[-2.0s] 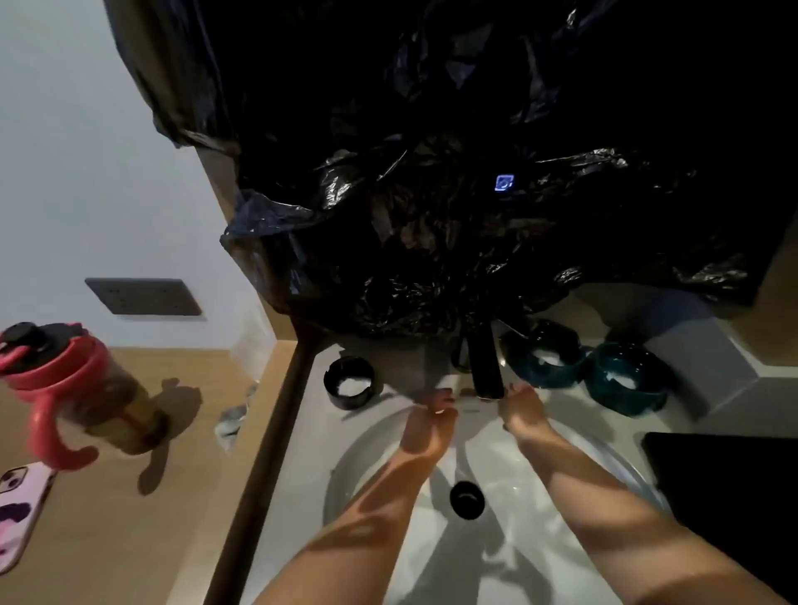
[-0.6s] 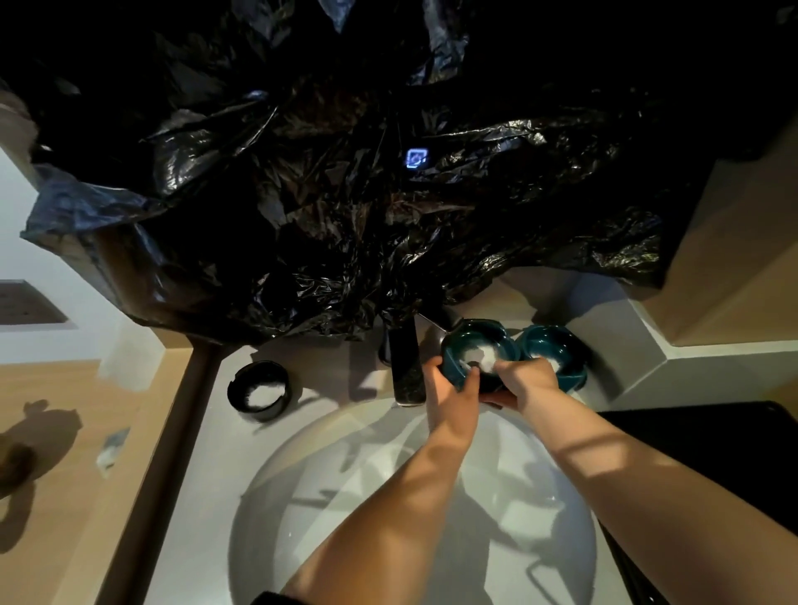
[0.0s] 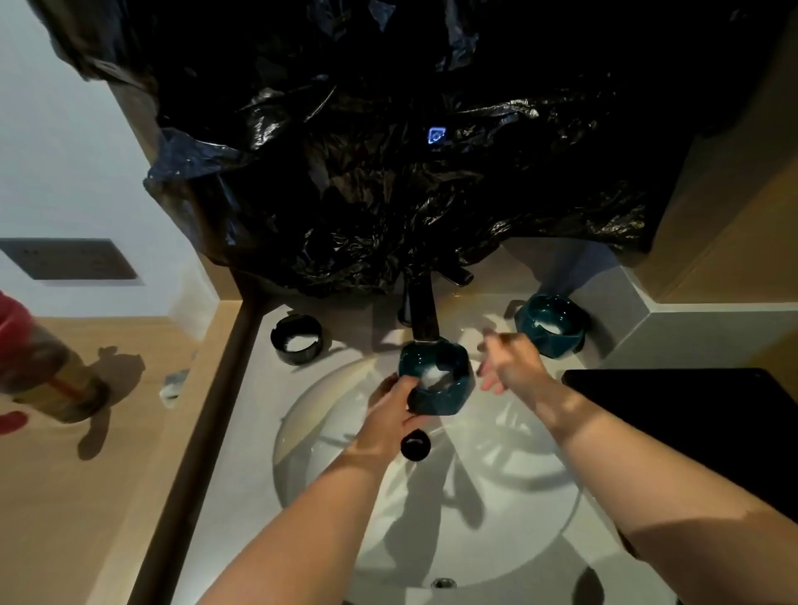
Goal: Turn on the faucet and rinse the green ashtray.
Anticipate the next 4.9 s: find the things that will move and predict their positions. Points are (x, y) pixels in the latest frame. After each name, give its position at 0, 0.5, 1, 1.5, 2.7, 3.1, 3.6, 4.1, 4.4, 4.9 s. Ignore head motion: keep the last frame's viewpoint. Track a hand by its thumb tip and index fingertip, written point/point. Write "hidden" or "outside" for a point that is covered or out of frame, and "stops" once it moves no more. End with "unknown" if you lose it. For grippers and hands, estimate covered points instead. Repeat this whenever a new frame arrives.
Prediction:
green ceramic ashtray: (435, 377) (428, 376) (435, 377) (419, 392) (419, 401) (411, 395) (418, 389) (416, 410) (412, 396) (422, 417)
dark faucet lever: (455, 272) (456, 273) (450, 264) (453, 254) hidden hidden hidden hidden hidden hidden
left hand: (418, 377)/(423, 375) (409, 376)/(410, 373) (417, 377)/(412, 370) (402, 395)/(400, 368) (395, 404)/(400, 369) (392, 403)/(396, 364) (403, 399)/(410, 374) (392, 403)/(400, 371) (390, 402)/(400, 376) (399, 418)/(407, 380)
right hand: (487, 332)/(477, 357) (458, 271)/(461, 287) (457, 258)/(453, 277) (450, 369)/(440, 370) (443, 399)/(438, 363) (430, 374)/(428, 345) (429, 381)/(434, 362) (418, 389)/(423, 371) (427, 392)/(435, 362) (420, 394)/(423, 372)

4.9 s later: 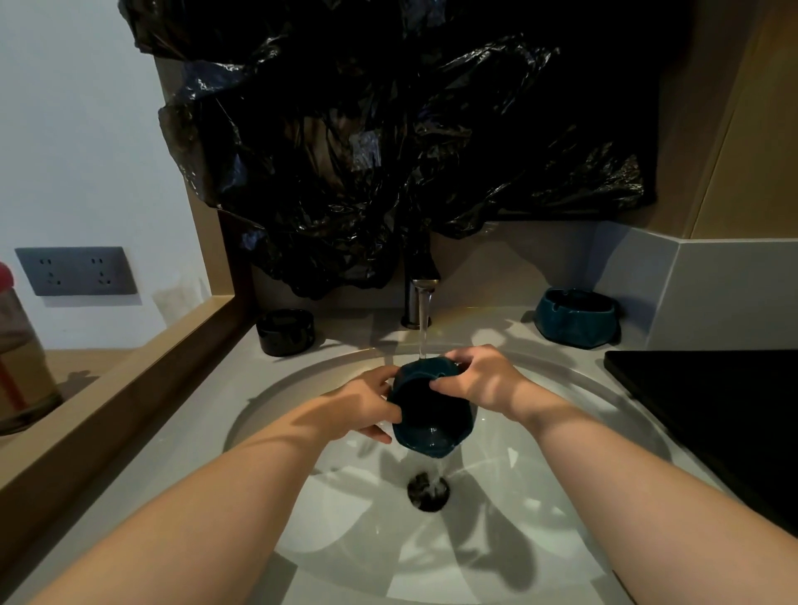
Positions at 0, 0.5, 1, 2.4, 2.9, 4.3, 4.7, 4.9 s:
green ceramic ashtray: (431, 405) (418, 385) (428, 377) (430, 373) (432, 385) (434, 384) (442, 380) (438, 377)
left hand: (402, 418)/(412, 376) (387, 396)/(399, 375) (401, 396)/(409, 381) (413, 369)/(413, 349) (423, 376)/(418, 347) (414, 375)/(415, 360) (433, 383)/(422, 347) (426, 371)/(415, 345)
right hand: (427, 382)/(431, 365) (435, 358)/(436, 358) (434, 338)/(442, 352) (460, 385)/(447, 367) (462, 368)/(454, 367) (462, 368)/(459, 358) (480, 386)/(467, 383) (469, 391)/(458, 387)

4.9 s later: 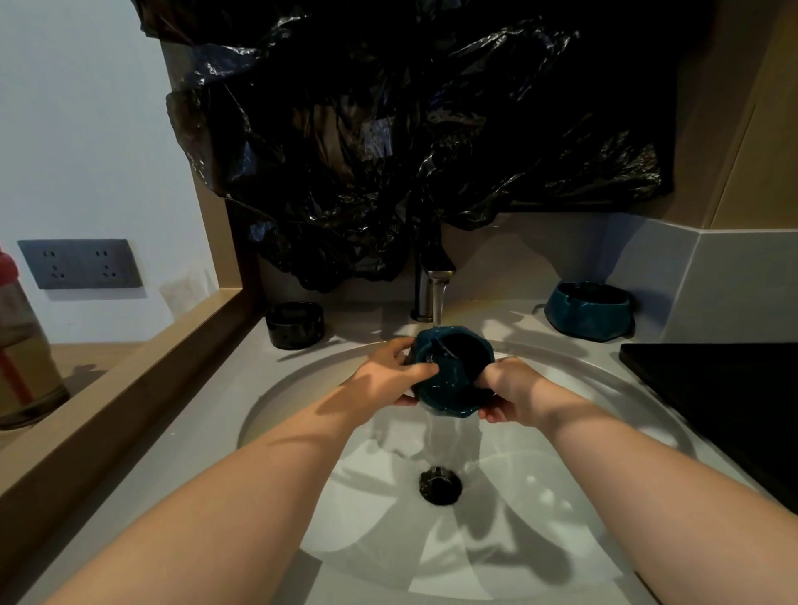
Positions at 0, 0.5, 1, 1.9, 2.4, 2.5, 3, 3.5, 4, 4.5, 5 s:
green ceramic ashtray: (450, 371) (468, 349) (449, 355) (422, 370) (435, 374) (438, 370) (428, 365) (431, 364) (427, 362) (442, 345) (438, 356)
left hand: (439, 364)/(427, 338) (447, 353)/(431, 314) (429, 351)/(435, 354) (413, 343)/(407, 359) (426, 336)/(420, 359) (426, 334)/(422, 358) (414, 331)/(411, 354) (415, 332)/(414, 355) (419, 337)/(407, 351) (442, 366)/(424, 328) (400, 357)/(419, 374)
right hand: (482, 385)/(470, 381) (488, 385)/(469, 381) (467, 350)/(469, 363) (458, 371)/(433, 374) (479, 408)/(455, 413) (481, 402)/(468, 396) (467, 391)/(449, 397) (462, 391)/(440, 391) (460, 356)/(443, 364) (463, 335)/(440, 331) (466, 341)/(456, 339)

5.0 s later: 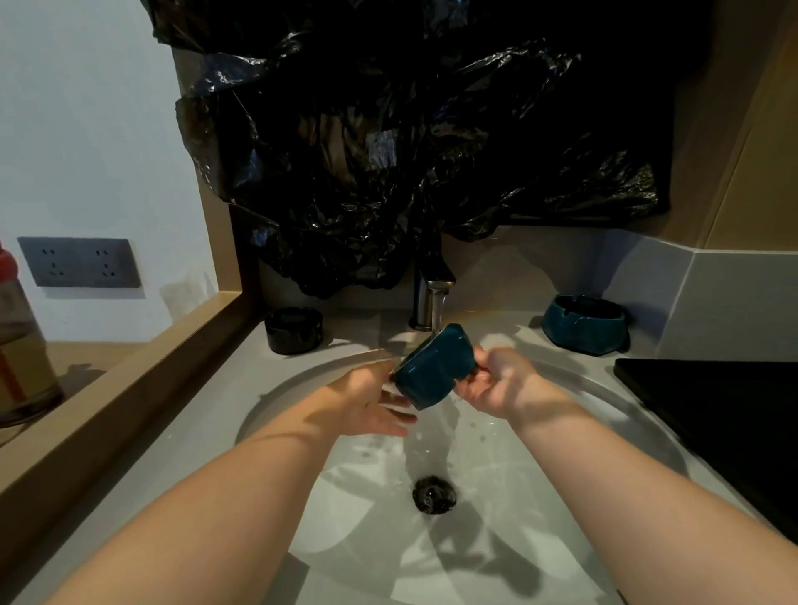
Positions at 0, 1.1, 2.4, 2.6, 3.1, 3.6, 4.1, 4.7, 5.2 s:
green ceramic ashtray: (435, 365) (434, 379) (424, 374) (432, 385) (430, 372) (448, 385) (432, 395) (439, 361) (445, 370)
left hand: (398, 365)/(416, 383) (426, 388)/(410, 340) (387, 335)/(419, 366) (399, 345)/(417, 388) (406, 359)/(409, 363) (426, 385)/(435, 379) (422, 385)/(418, 392) (431, 374)/(415, 337) (438, 393)/(432, 345)
right hand: (464, 351)/(454, 349) (434, 379)/(442, 356) (416, 363)/(441, 357) (433, 408)/(442, 354) (454, 396)/(446, 336) (467, 351)/(466, 368) (463, 398)/(445, 387) (499, 305)/(486, 238) (488, 289)/(466, 227)

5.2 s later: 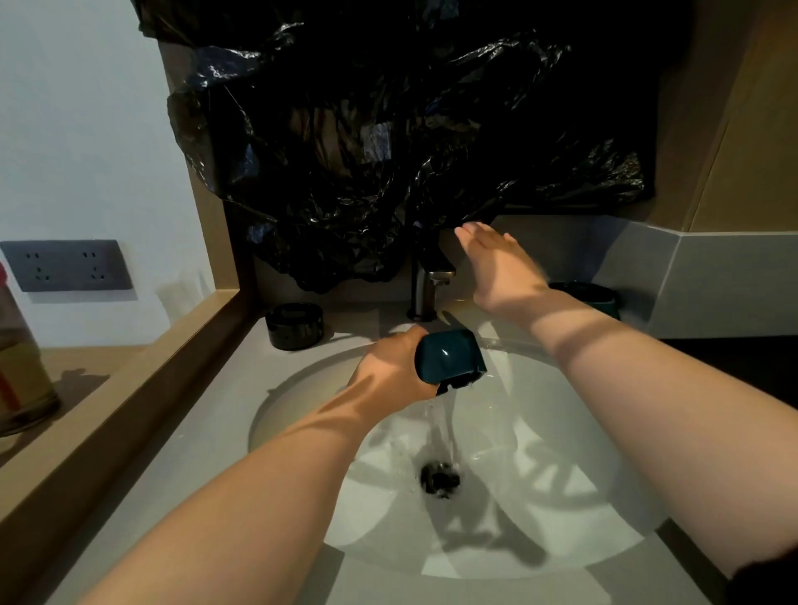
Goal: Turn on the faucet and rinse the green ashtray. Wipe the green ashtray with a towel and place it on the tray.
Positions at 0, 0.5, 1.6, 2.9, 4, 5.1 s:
green ceramic ashtray: (448, 358) (483, 378) (626, 391) (437, 382) (455, 372) (466, 395)
dark brown towel: hidden hidden outside (518, 391) (525, 432) (504, 390)
left hand: (442, 381)/(434, 335) (460, 395)/(468, 354) (620, 378)/(600, 378) (409, 355)/(420, 371) (420, 334)/(436, 365) (462, 415)/(458, 360)
right hand: (486, 278)/(463, 218) (507, 322)/(488, 247) outside (506, 310)/(520, 311) (477, 398)/(472, 358) (495, 401)/(466, 368)

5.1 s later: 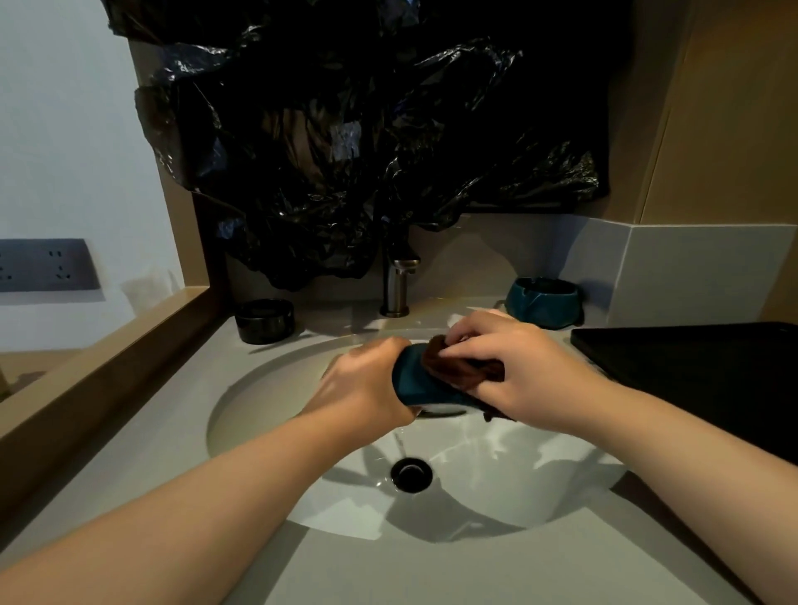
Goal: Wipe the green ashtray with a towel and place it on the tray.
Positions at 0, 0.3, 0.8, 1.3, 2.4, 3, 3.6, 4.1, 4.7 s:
green ceramic ashtray: (430, 378) (433, 378) (431, 376) (423, 368) (417, 349) (424, 339) (418, 349) (425, 345) (422, 333)
dark brown towel: (464, 368) (470, 379) (459, 357) (441, 347) (467, 409) (487, 405) (460, 423) (489, 410) (488, 411)
left hand: (426, 397)/(422, 344) (422, 398)/(425, 346) (426, 399)/(420, 343) (425, 392)/(412, 330) (420, 373)/(401, 329) (418, 371)/(399, 315) (433, 372)/(405, 326) (427, 371)/(398, 323) (425, 370)/(399, 320)
right hand: (455, 379)/(427, 348) (436, 349)/(427, 340) (457, 367)/(429, 342) (454, 372)/(434, 351) (455, 366)/(420, 340) (486, 334)/(463, 298) (447, 361)/(418, 333) (484, 336)/(458, 301) (488, 326)/(456, 286)

